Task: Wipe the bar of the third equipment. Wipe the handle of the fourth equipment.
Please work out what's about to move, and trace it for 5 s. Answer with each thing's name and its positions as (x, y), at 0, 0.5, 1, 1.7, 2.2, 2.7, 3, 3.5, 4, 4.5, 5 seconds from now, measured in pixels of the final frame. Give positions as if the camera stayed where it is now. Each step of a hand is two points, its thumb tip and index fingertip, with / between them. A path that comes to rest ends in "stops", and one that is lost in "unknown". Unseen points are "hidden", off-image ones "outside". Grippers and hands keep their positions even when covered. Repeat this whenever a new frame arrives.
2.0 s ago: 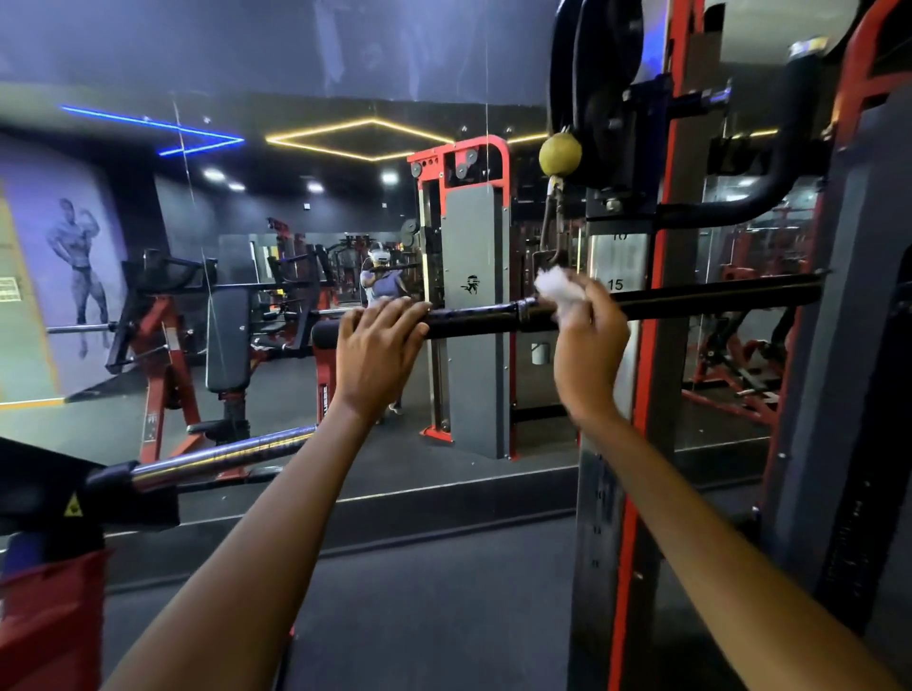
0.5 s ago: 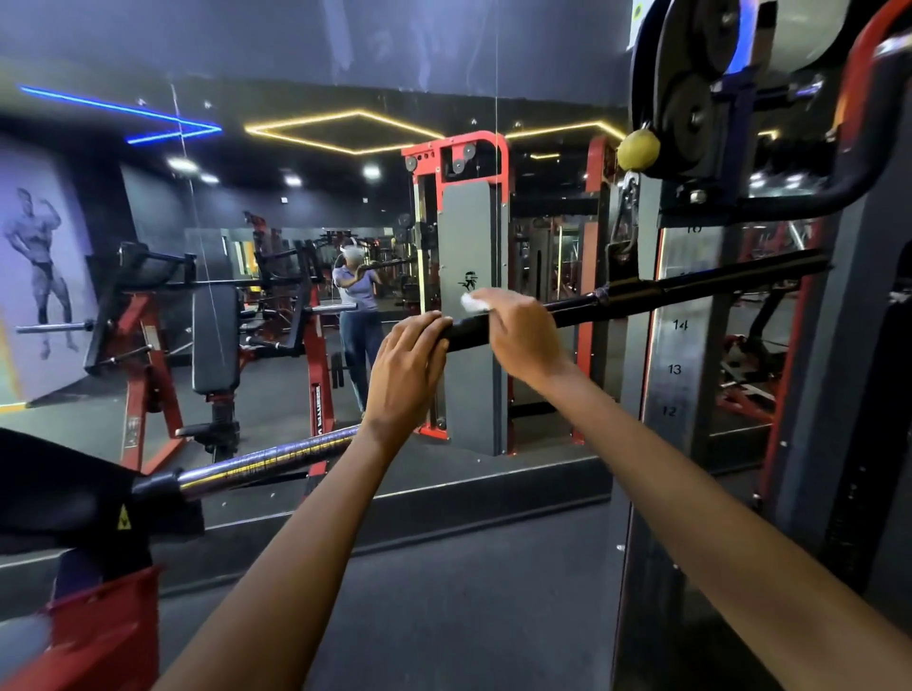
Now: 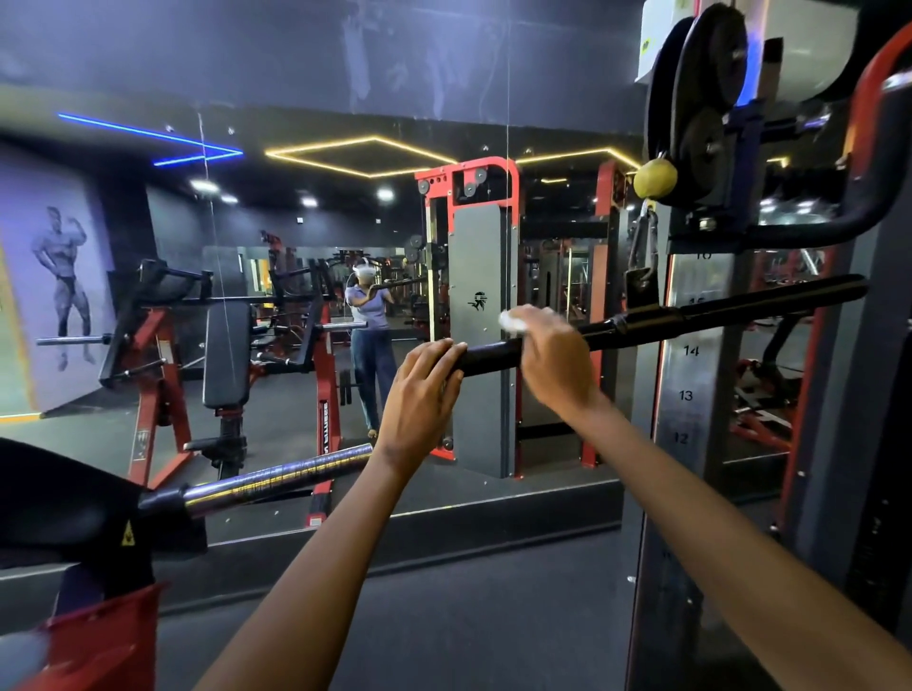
white cleaning wipe: (510, 322) (501, 330) (567, 320) (520, 338) (522, 338) (645, 367) hidden hidden hidden (637, 493) outside
black straight cable bar: (641, 325) (656, 326) (672, 324) (676, 328) (673, 327) (670, 328) (675, 326) (676, 325) (677, 324) (668, 332) (668, 332)
left hand: (457, 369)/(456, 344) (459, 383)/(454, 347) (480, 399)/(479, 357) (489, 391)/(492, 350) (487, 386)/(489, 349) (487, 386)/(481, 344) (485, 371)/(477, 340) (488, 373)/(477, 346) (484, 362)/(472, 337) (526, 471)/(479, 424) outside
right hand: (536, 321)/(519, 312) (536, 325)/(520, 316) (588, 328)/(573, 310) (535, 356)/(519, 330) (524, 376)/(520, 334) (647, 385)/(663, 355) (601, 357)/(587, 349) (606, 357)/(599, 343) (479, 380)/(469, 361) (654, 509)/(642, 498) outside

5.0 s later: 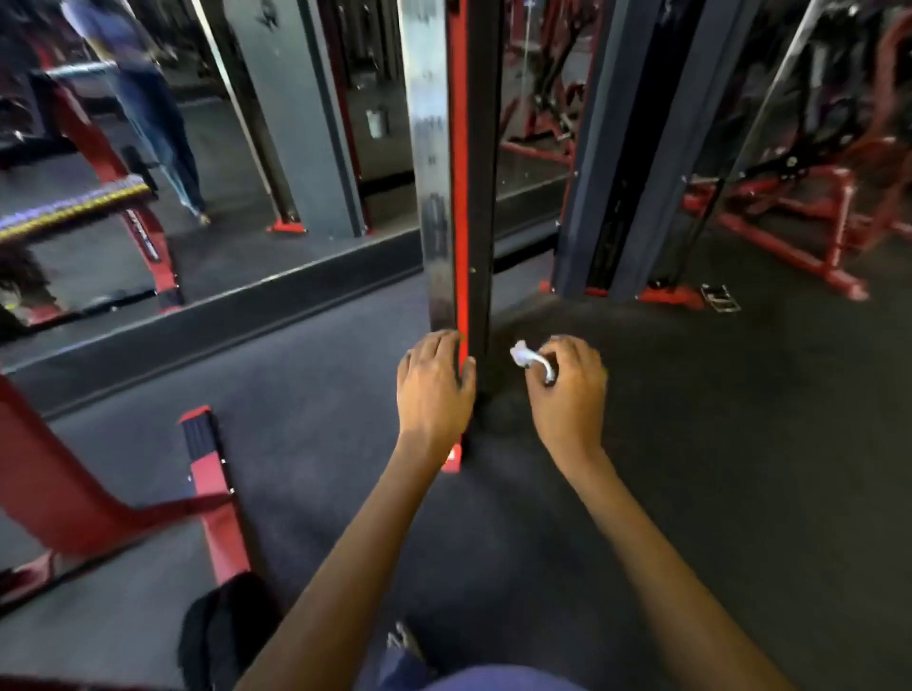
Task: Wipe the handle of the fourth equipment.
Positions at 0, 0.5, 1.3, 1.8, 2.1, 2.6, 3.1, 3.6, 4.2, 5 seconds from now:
white cleaning wipe: (529, 358) (636, 442) (657, 224) outside outside outside outside outside outside outside
left hand: (465, 362)/(459, 345) (588, 425)/(583, 406) (606, 232)/(601, 230) outside outside outside outside outside stops
right hand: (530, 360)/(541, 366) (648, 451)/(650, 443) (665, 215)/(665, 216) outside outside outside outside outside outside outside

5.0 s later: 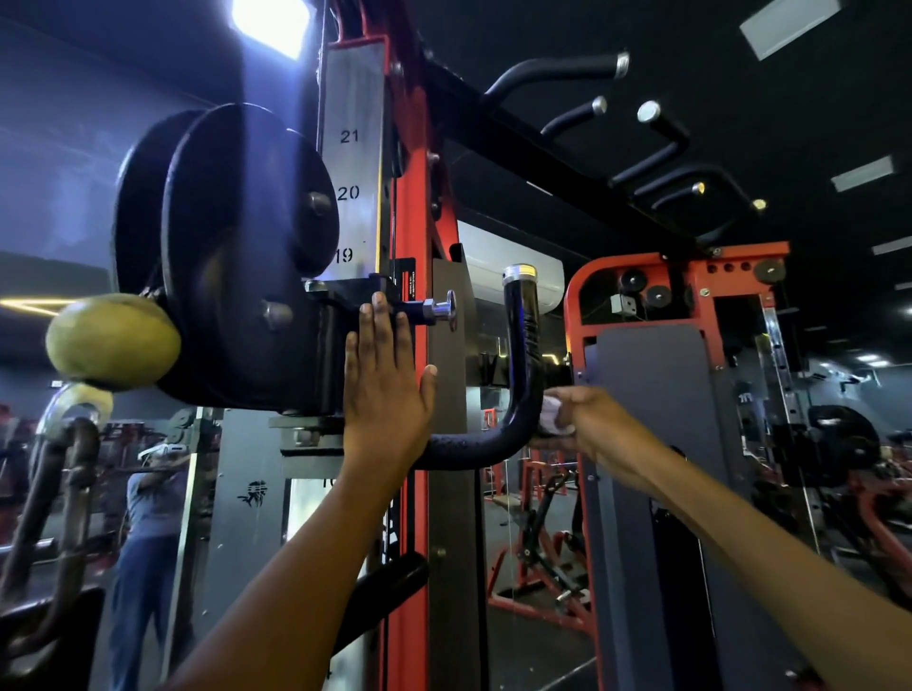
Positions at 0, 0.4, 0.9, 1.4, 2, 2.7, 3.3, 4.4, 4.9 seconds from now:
white cleaning wipe: (551, 415) (549, 374) (548, 354) (501, 339) (500, 386) (489, 393) (535, 384) (542, 332) (495, 415)
left hand: (424, 361)/(387, 306) (426, 361)/(389, 306) (427, 359)/(389, 304) (427, 357)/(385, 302) (427, 356)/(385, 301) (428, 358)/(386, 304) (429, 360)/(387, 306) (434, 366)/(405, 308) (370, 349)/(335, 260)
right hand: (551, 412)/(528, 402) (542, 386)/(523, 396) (539, 378)/(515, 381) (540, 358)/(504, 332) (511, 414)/(497, 400) (502, 432)/(476, 413) (543, 464)/(537, 399) (561, 375)/(544, 324) (476, 456)/(463, 417)

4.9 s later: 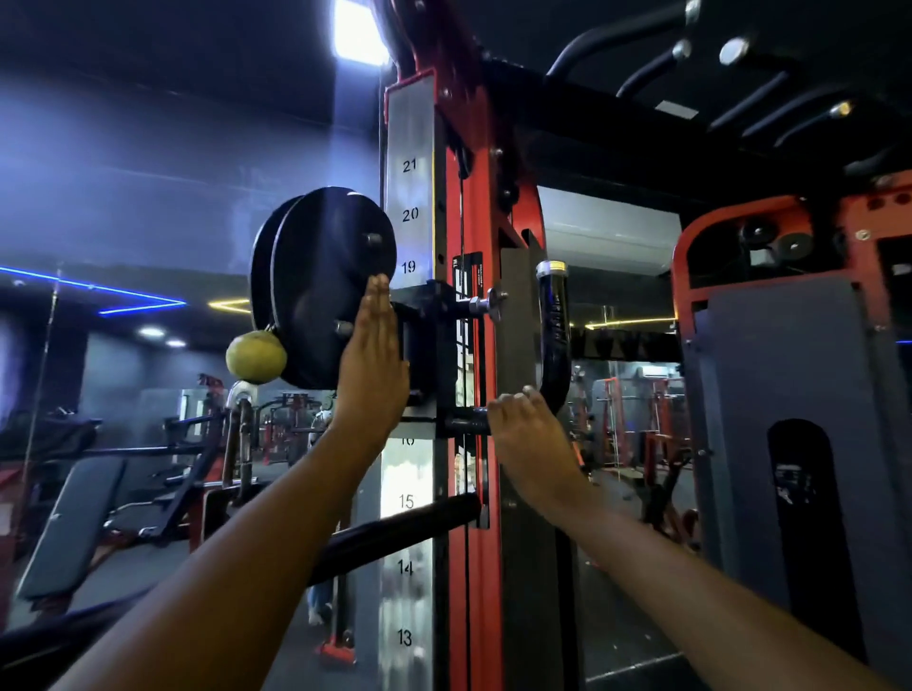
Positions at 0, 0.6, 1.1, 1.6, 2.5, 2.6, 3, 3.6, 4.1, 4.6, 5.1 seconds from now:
white cleaning wipe: (527, 392) (471, 386) (495, 406) (507, 425) (473, 406) (505, 407) (531, 377) (553, 391) (572, 404) (449, 453) (532, 292)
left hand: (419, 344)/(387, 283) (402, 353)/(380, 294) (399, 365)/(379, 305) (395, 365)/(367, 305) (405, 372)/(367, 311) stops
right hand: (511, 424)/(500, 393) (482, 401)/(475, 400) (513, 406)/(504, 398) (530, 431)/(505, 409) (506, 428)/(472, 410) (542, 418)/(513, 406) (530, 405)/(523, 391) (575, 385)/(571, 353) (560, 427)/(578, 387) (453, 447)/(448, 441) (553, 304)/(541, 305)

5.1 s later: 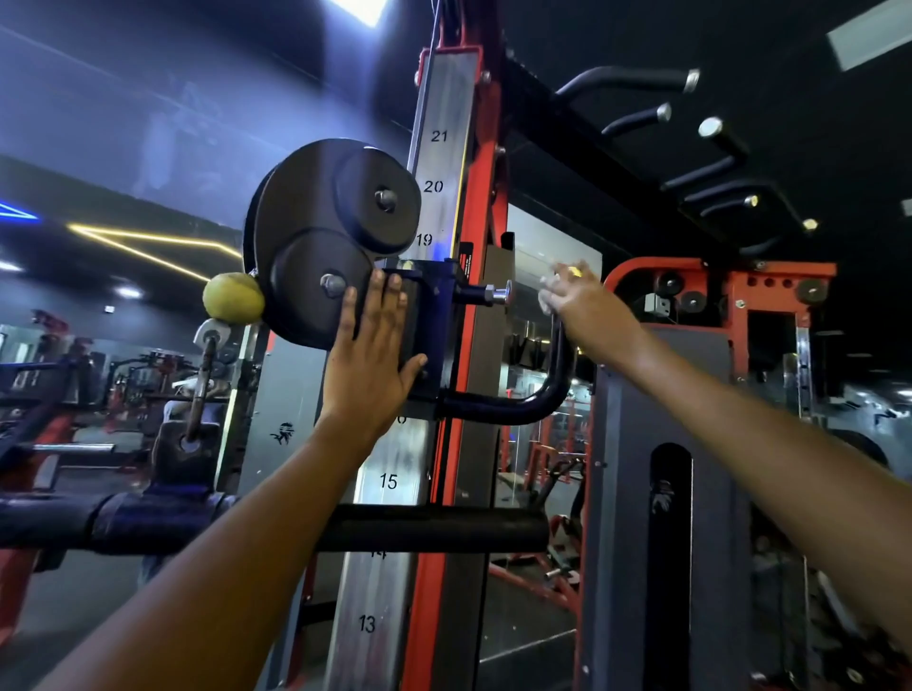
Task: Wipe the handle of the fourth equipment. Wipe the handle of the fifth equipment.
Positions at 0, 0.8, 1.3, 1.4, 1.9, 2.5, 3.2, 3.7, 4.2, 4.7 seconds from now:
white cleaning wipe: (549, 292) (536, 386) (528, 443) (546, 440) (493, 431) (541, 295) (469, 411) (585, 437) outside hidden
left hand: (428, 349)/(402, 279) (424, 350)/(397, 281) (426, 352)/(400, 284) (427, 352)/(402, 284) (427, 355)/(403, 286) (428, 358)/(404, 289) (423, 365)/(401, 297) (453, 420)/(415, 369) outside unknown
right hand: (568, 307)/(553, 306) (452, 388)/(452, 386) (547, 464)/(518, 432) (546, 466)/(536, 424) (509, 425)/(498, 415) (571, 325)/(543, 304) (520, 437)/(474, 418) (615, 459)/(596, 426) outside unknown

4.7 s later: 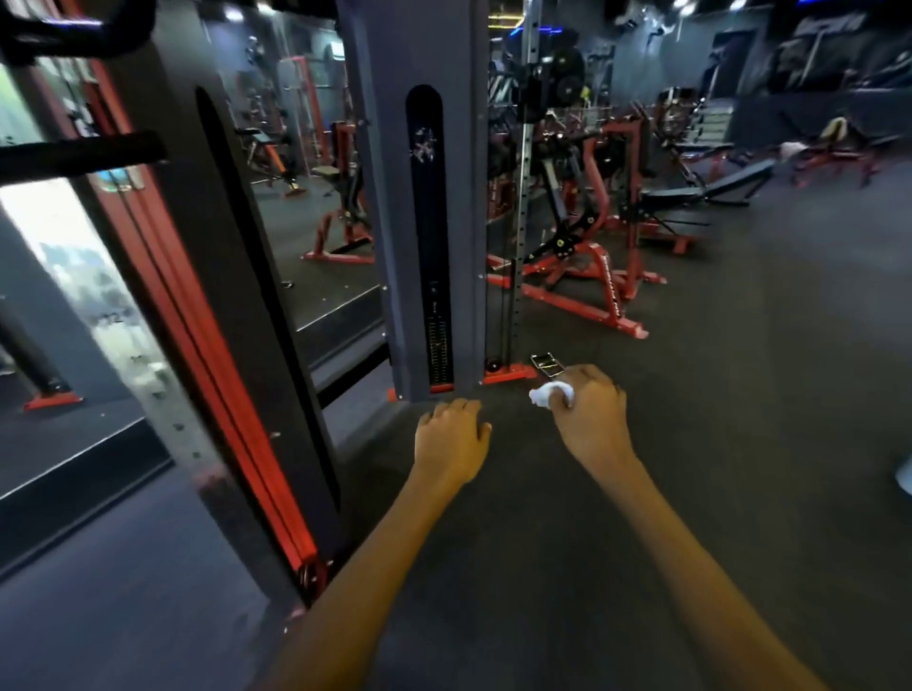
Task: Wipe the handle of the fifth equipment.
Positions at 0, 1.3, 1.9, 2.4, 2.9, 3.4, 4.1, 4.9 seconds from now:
white cleaning wipe: (550, 395) (584, 230) (577, 174) (552, 110) (557, 57) (539, 64) (540, 110) (548, 85)
left hand: (490, 412)/(480, 391) (554, 225)/(546, 222) (545, 184)/(542, 182) (526, 136)/(525, 128) (532, 73)/(526, 58) (532, 77)/(526, 65) (530, 87)/(525, 71) (530, 90)/(525, 73)
right hand: (562, 388)/(556, 385) (582, 229)/(579, 233) (581, 174)/(576, 174) (552, 108)/(550, 103) (561, 58)/(557, 51) (545, 80)/(540, 73) (543, 108)/(537, 111) (548, 95)/(549, 77)

